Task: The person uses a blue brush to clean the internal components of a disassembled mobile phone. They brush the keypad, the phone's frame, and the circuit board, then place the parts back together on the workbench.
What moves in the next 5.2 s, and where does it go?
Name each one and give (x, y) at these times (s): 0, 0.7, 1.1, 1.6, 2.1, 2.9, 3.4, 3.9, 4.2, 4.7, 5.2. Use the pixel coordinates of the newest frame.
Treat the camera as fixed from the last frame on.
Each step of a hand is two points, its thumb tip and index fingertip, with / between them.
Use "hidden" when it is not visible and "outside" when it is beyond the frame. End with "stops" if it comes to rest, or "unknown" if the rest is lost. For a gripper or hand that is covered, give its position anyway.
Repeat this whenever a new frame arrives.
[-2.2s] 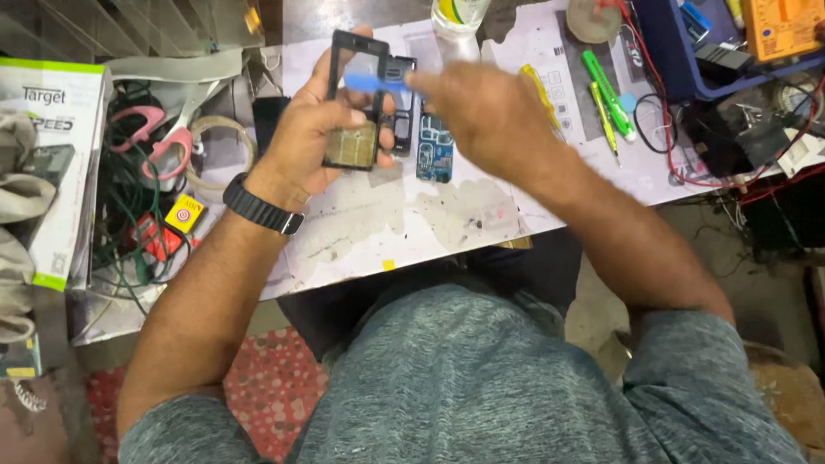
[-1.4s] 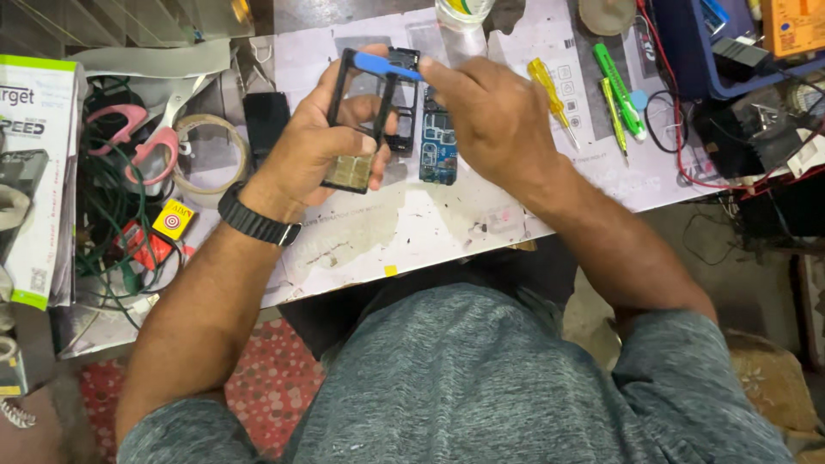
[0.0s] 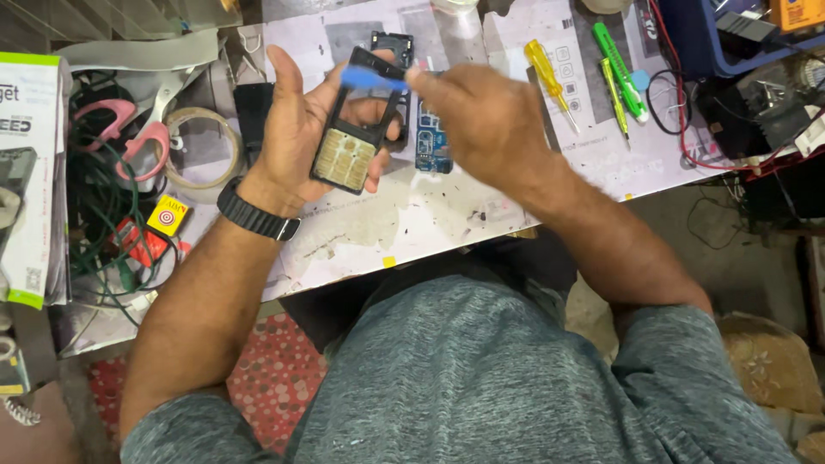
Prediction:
blue toothbrush: (404, 85) (416, 68) (440, 81) (417, 116) (418, 108) (385, 162) (398, 100) (453, 87) (449, 93) (394, 123) (425, 226)
black phone front cover: (358, 121) (360, 120) (353, 118) (358, 117) (360, 119) (337, 101) (334, 98) (343, 95) (342, 97) (345, 104) (312, 80)
rubber phone keypad: (343, 159) (345, 158) (340, 158) (342, 158) (346, 158) (337, 136) (343, 134) (357, 124) (355, 128) (355, 137) (370, 180)
left hand: (256, 40)/(389, 62) (275, 53)/(386, 57) (271, 55)/(382, 54) (279, 64)/(387, 51) (280, 64)/(387, 57) (317, 63)/(352, 76) (313, 66)/(339, 75) (327, 82)/(349, 91) (328, 83)/(346, 90) (344, 88)/(358, 90) (292, 58)/(304, 69)
right hand: (428, 92)/(413, 75) (460, 79)/(431, 60) (468, 90)/(456, 73) (460, 112)/(430, 107) (455, 116)/(429, 98) (422, 167)/(392, 153) (365, 145)/(377, 86) (397, 128)/(417, 73) (398, 131)/(413, 83) (373, 143)/(375, 110) (393, 188)/(393, 193)

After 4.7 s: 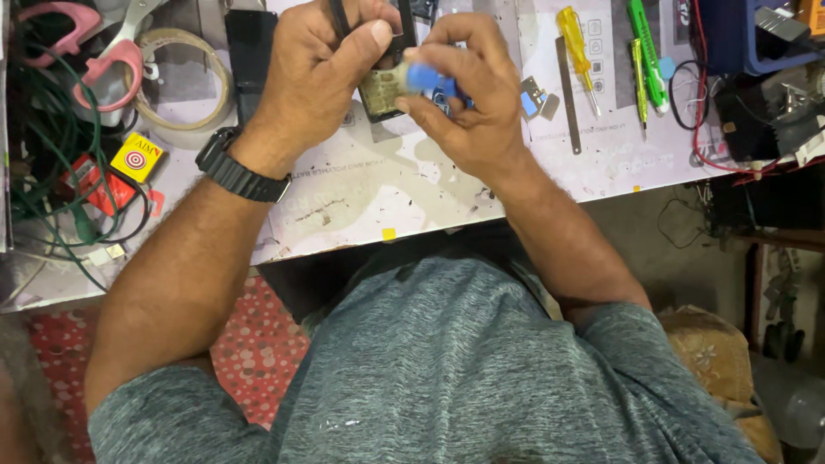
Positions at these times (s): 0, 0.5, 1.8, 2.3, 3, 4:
blue toothbrush: (436, 81) (452, 202) (381, 69) (374, 43) (381, 48) (351, 41)
black phone front cover: (376, 49) (339, 12) (318, 5) outside outside outside
rubber phone keypad: (383, 90) (394, 144) (390, 171) stops
left hand: (380, 28)/(393, 34) outside outside outside outside outside
right hand: (404, 101)/(419, 62) (419, 156)/(422, 162) (434, 108)/(395, 74) (430, 82)/(384, 44) (429, 87)/(396, 48) (404, 103)/(369, 46)

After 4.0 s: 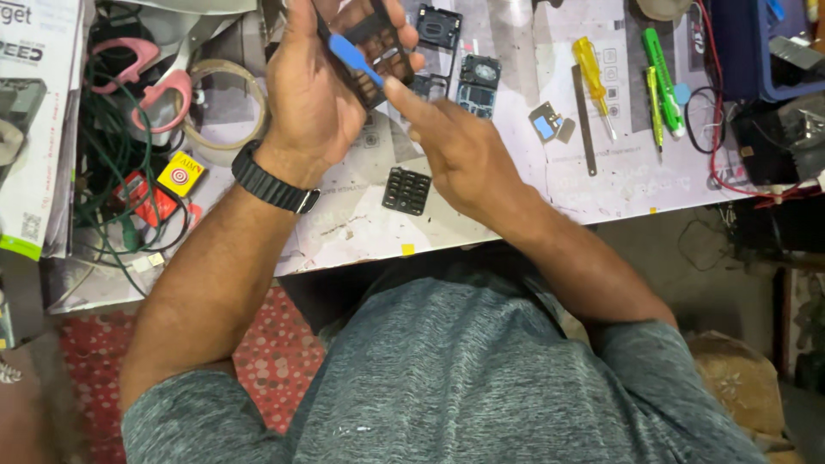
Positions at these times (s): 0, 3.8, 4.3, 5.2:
blue toothbrush: (378, 79) (535, 116) (563, 95) (522, 77)
black phone front cover: (361, 31) hidden (408, 199) (416, 196)
rubber phone keypad: (406, 191) (466, 164) (485, 140) (444, 89)
right hand: (422, 132)/(394, 83) (495, 162)/(498, 142) (514, 140)/(519, 120) (521, 120)/(533, 80)

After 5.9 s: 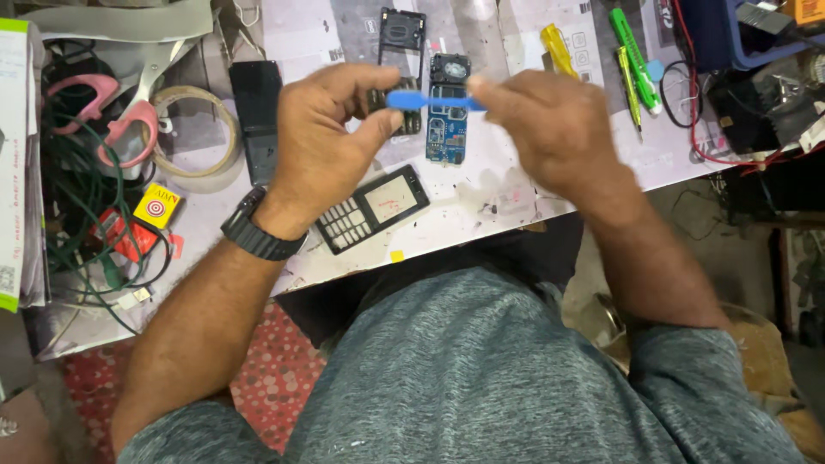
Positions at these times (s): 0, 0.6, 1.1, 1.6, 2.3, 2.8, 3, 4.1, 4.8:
blue toothbrush: (451, 102) (459, 96) (451, 102) (472, 95) (464, 101) (468, 86) (407, 110) (426, 93) (418, 88)
rubber phone keypad: (393, 111) (387, 104) (385, 100) (384, 107) (388, 112) (389, 109) (394, 120) (381, 113) (374, 101)
left hand: (397, 112)/(397, 78) (391, 112)/(391, 74) (389, 112)/(389, 74) (385, 114)/(385, 77) (395, 112)/(381, 68) (392, 108)/(361, 48) (390, 115)/(364, 50) (385, 103)/(355, 49) (378, 98)/(347, 52)
right hand: (488, 100)/(465, 78) (486, 97)/(471, 74) (494, 106)/(480, 83) (500, 103)/(488, 74) (497, 101)/(488, 76) (486, 95)/(472, 67) (455, 122)/(442, 98) (462, 98)/(448, 72) (458, 103)/(448, 72)

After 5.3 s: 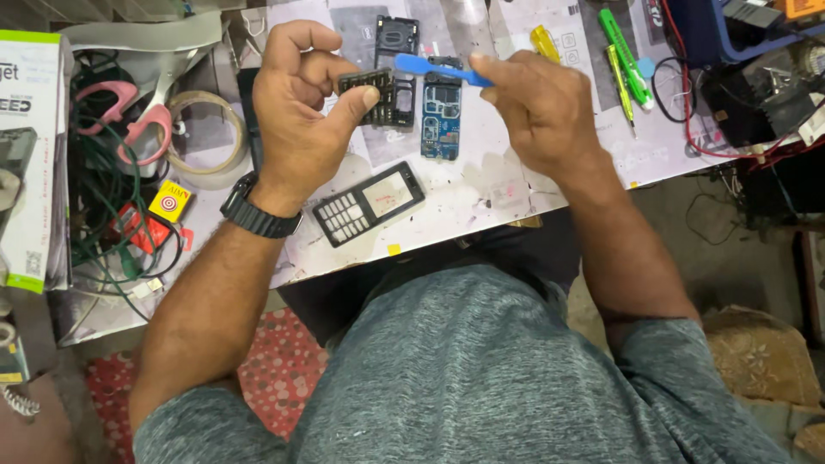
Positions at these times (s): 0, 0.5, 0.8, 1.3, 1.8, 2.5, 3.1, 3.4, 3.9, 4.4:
blue toothbrush: (456, 73) (434, 96) (446, 92) (439, 60) (437, 113) (432, 115) (406, 106) (402, 111) (428, 105) (448, 99)
left hand: (374, 93)/(335, 55) (369, 93)/(339, 49) (372, 96)/(346, 53) (376, 94)/(371, 76) (384, 120)/(384, 74) (391, 125)/(392, 85) (391, 123)/(394, 90) (390, 126)/(392, 88) (388, 118)/(385, 82) (389, 125)/(388, 87)
right hand: (480, 91)/(471, 63) (469, 106)/(459, 75) (473, 103)/(458, 77) (446, 107)/(444, 57) (481, 116)/(465, 100) (469, 124)/(453, 108) (454, 111)/(435, 100) (449, 113)/(430, 103) (464, 111)/(447, 94) (479, 105)/(463, 89)

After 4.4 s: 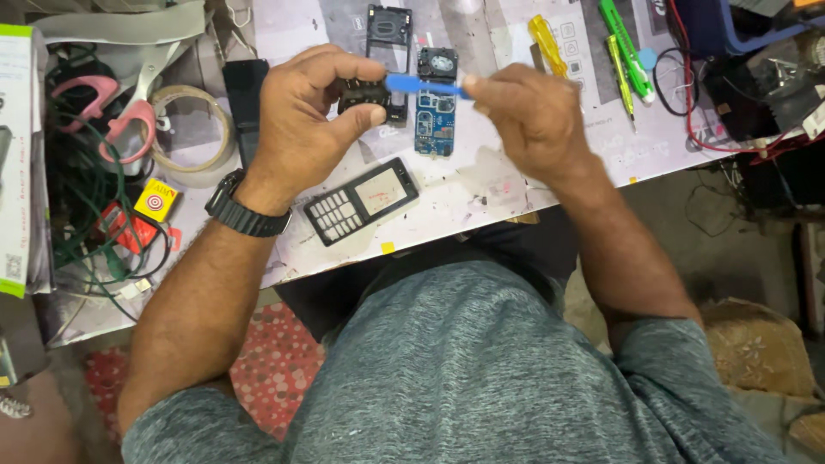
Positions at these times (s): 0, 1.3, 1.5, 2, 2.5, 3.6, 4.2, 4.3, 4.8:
blue toothbrush: (446, 89) (460, 91) (455, 90) (417, 94) (459, 92) (368, 26) (382, 73) (398, 45) (428, 97)
rubber phone keypad: (365, 97) (361, 77) (366, 89) (370, 95) (366, 85) (367, 90) (359, 69) (348, 70) (344, 66)
left hand: (385, 116)/(383, 76) (369, 106)/(372, 59) (376, 112)/(385, 65) (376, 117)/(388, 71) (385, 107)/(375, 81) (378, 104)/(353, 78) (356, 67)/(352, 42) (349, 66)/(346, 39) (344, 55)/(338, 30)
right hand: (478, 94)/(461, 78) (491, 109)/(484, 85) (486, 100)/(472, 82) (458, 94)/(438, 87) (500, 99)/(482, 85) (383, 68)/(384, 39) (427, 91)/(410, 62) (435, 72)/(418, 46) (461, 122)/(450, 90)

